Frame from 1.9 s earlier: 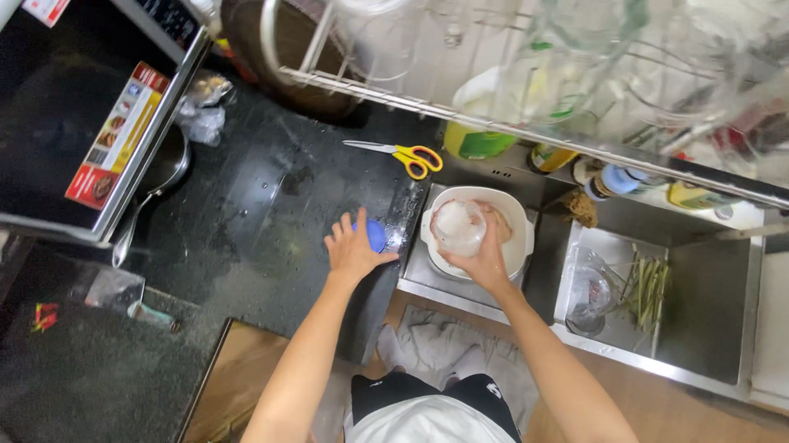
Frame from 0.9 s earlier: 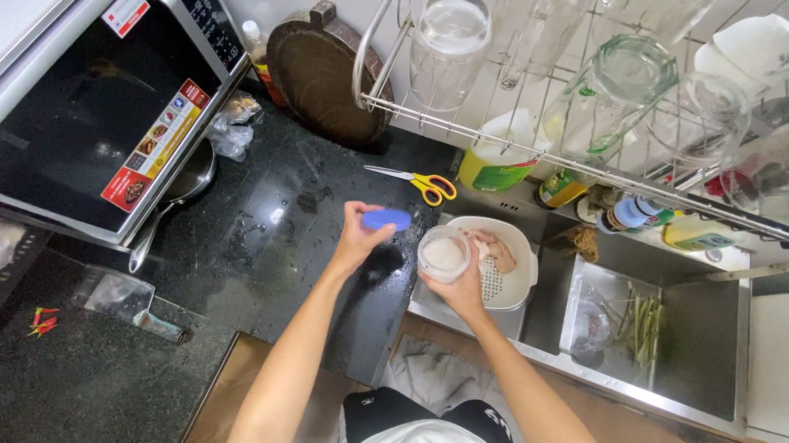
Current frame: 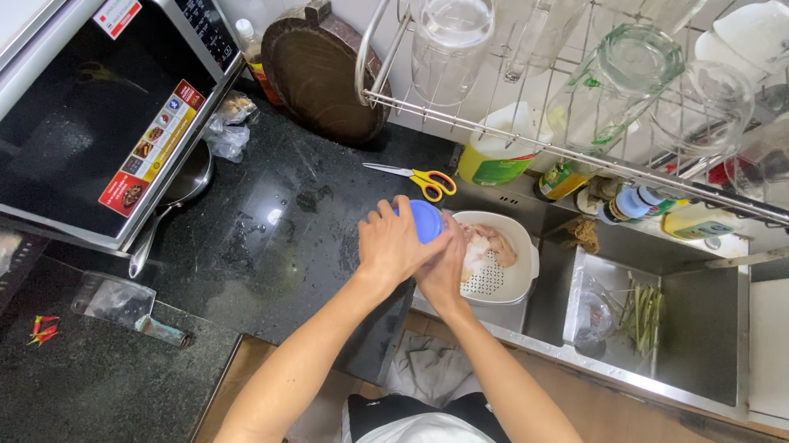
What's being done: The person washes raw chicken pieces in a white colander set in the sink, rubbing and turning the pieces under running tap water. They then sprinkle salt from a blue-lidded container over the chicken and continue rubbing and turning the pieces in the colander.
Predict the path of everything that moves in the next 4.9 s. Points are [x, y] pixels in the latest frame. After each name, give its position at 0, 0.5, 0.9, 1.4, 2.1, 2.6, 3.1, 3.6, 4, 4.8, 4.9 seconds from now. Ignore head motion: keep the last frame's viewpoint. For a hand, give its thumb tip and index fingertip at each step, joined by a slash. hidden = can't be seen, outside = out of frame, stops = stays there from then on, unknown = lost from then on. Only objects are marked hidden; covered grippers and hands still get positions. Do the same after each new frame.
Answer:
clear plastic salt container: [428, 236] [432, 239] [428, 246] [424, 273] [394, 252] [339, 174] [301, 155] [301, 155] hidden hidden hidden
blue round lid: [420, 223] [423, 228] [419, 234] [410, 252] [362, 226] [307, 155] [279, 120] hidden hidden hidden hidden
raw chicken pieces: [491, 245] [491, 245] [491, 245] [491, 245] [491, 245] [491, 245] [491, 245] [491, 245] [463, 229] [484, 258] [489, 257]
left hand: [450, 236]/[400, 205] [429, 259]/[430, 197] [421, 278]/[439, 203] [423, 276]/[437, 228] [391, 242]/[388, 200] [289, 215]/[285, 216] [358, 200]/[356, 190] [464, 251]/[462, 244] [460, 247]/[452, 230] [469, 261]/[465, 243] [470, 263]/[468, 245]
right hand: [407, 253]/[444, 215] [405, 262]/[434, 205] [404, 279]/[417, 213] [428, 292]/[420, 234] [377, 271]/[376, 212] [312, 192]/[341, 148] [374, 188]/[377, 174] [508, 247]/[505, 237] [479, 258]/[463, 233] [485, 246]/[478, 241] [486, 244]/[483, 241]

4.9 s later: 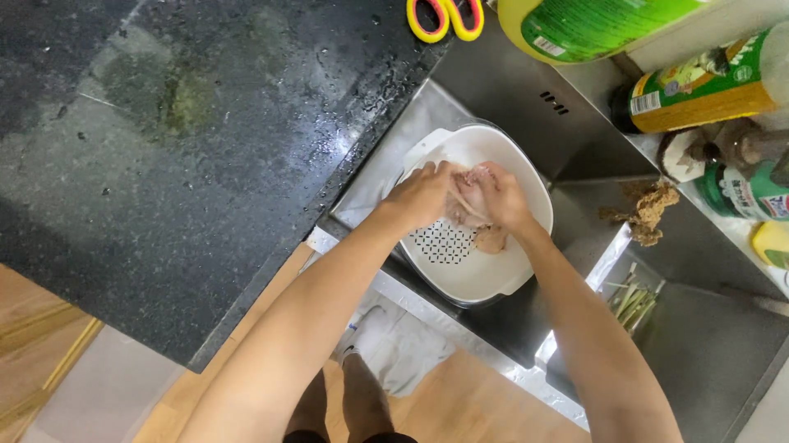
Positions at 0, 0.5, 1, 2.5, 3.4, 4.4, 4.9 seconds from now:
raw chicken pieces: [470, 201] [468, 195] [469, 205] [457, 217] [469, 216] [464, 225] [462, 229]
left hand: [436, 200]/[448, 168] [441, 198]/[447, 170] [473, 207]/[456, 167] [482, 180]/[471, 170] [457, 216]/[459, 175] [482, 173]/[471, 180] [480, 177]/[475, 188]
right hand: [477, 177]/[474, 169] [463, 194]/[487, 181] [462, 228]/[499, 198] [443, 233]/[468, 192] [464, 219]/[503, 186] [471, 206]/[474, 210] [484, 190]/[468, 197]

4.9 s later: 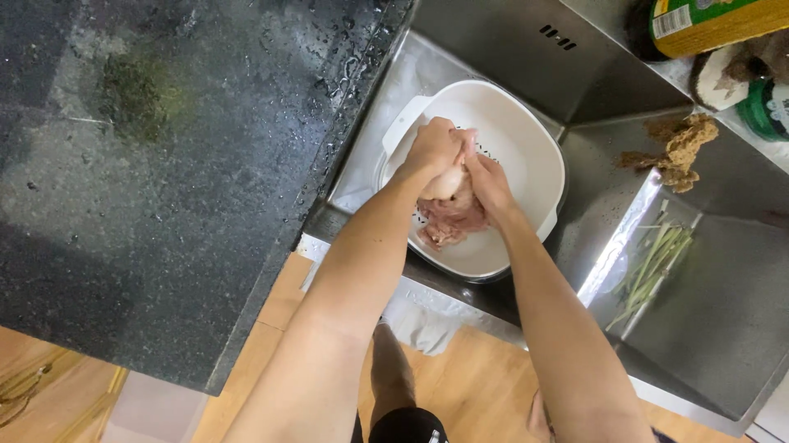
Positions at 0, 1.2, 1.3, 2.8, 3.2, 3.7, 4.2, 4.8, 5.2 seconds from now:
raw chicken pieces: [451, 197] [459, 192] [469, 182] [461, 189] [459, 186] [451, 195] [450, 184] [453, 180] [449, 188]
left hand: [465, 133]/[461, 147] [449, 170]/[446, 154] [457, 155]/[453, 160] [450, 150]/[447, 151] [444, 146]/[428, 142] [469, 125]/[453, 151] [451, 141]/[448, 145] [448, 161]/[447, 131] [450, 160]/[437, 131]
right hand: [471, 147]/[457, 158] [466, 187]/[460, 193] [496, 172]/[477, 185] [476, 175]/[490, 164] [428, 218]/[445, 144] [453, 178]/[465, 143] [473, 166]/[471, 136] [455, 180]/[487, 145] [451, 187]/[469, 164]

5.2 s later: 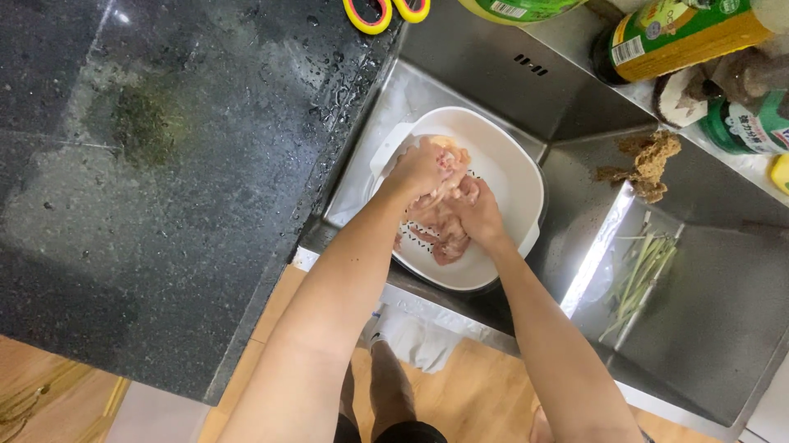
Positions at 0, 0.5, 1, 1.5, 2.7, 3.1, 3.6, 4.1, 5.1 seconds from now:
raw chicken pieces: [444, 201] [448, 202] [440, 192] [432, 203] [441, 198] [452, 189] [449, 195] [438, 193] [432, 183]
left hand: [444, 175]/[432, 148] [444, 166]/[441, 145] [459, 162]/[438, 137] [429, 165]/[439, 147] [444, 155]/[429, 164] [448, 154]/[434, 141] [459, 157]/[443, 142] [448, 149]/[437, 152] [440, 167]/[438, 148]
right hand: [446, 199]/[463, 179] [481, 168]/[470, 179] [442, 192]/[475, 162] [427, 201]/[449, 175] [456, 176]/[452, 194] [465, 178]/[466, 162] [471, 173]/[478, 166] [446, 191]/[440, 187] [430, 211]/[439, 163]

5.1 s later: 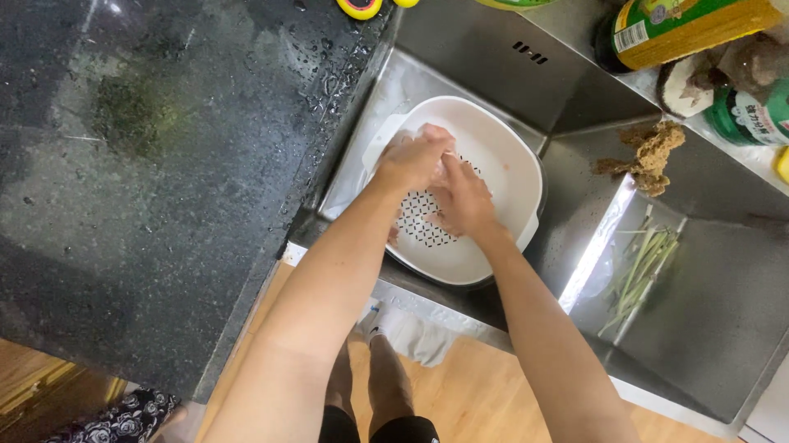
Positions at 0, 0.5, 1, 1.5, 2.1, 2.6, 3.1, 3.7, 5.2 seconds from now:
raw chicken pieces: [435, 176] [436, 192] [448, 193] [458, 173] [451, 174] [447, 182] [451, 182] [439, 193] [457, 195]
left hand: [444, 159]/[443, 140] [429, 172]/[435, 151] [431, 154]/[435, 175] [452, 168]/[440, 139] [446, 136]/[439, 134] [429, 174]/[437, 140] [439, 145]/[444, 137] [440, 151]/[436, 141] [481, 159]/[477, 152]
right hand: [433, 204]/[444, 156] [438, 217]/[456, 159] [462, 179]/[459, 184] [434, 192]/[478, 148] [466, 167]/[469, 144] [442, 163]/[459, 151] [461, 204]/[461, 199] [435, 166]/[442, 146] [493, 154]/[474, 158]

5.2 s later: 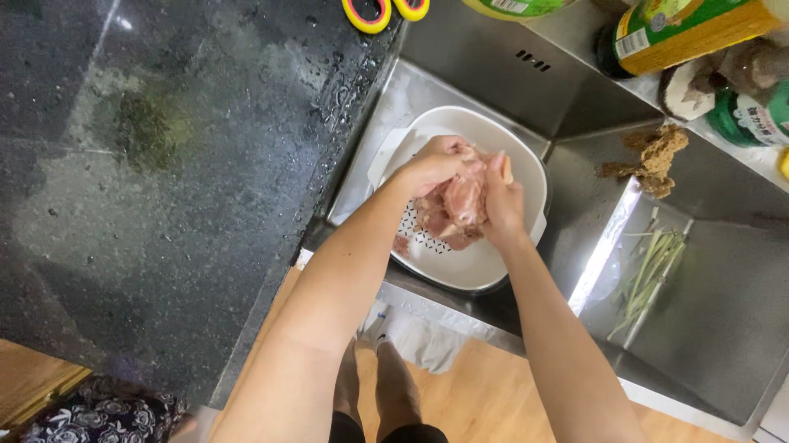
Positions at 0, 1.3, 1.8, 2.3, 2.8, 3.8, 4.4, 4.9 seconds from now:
raw chicken pieces: [456, 199] [463, 197] [474, 196] [459, 191] [458, 185] [445, 207] [449, 202] [445, 188]
left hand: [479, 163]/[474, 156] [483, 147]/[463, 151] [470, 120]/[466, 145] [483, 148]/[475, 143] [458, 163]/[465, 136] [467, 169]/[469, 164] [471, 157]/[456, 156] [450, 152]/[450, 130]
right hand: [490, 158]/[471, 163] [501, 155]/[485, 149] [490, 175]/[495, 142] [495, 160]/[488, 152] [496, 170]/[488, 149] [481, 161]/[457, 160] [491, 169]/[484, 151] [421, 226]/[438, 183]

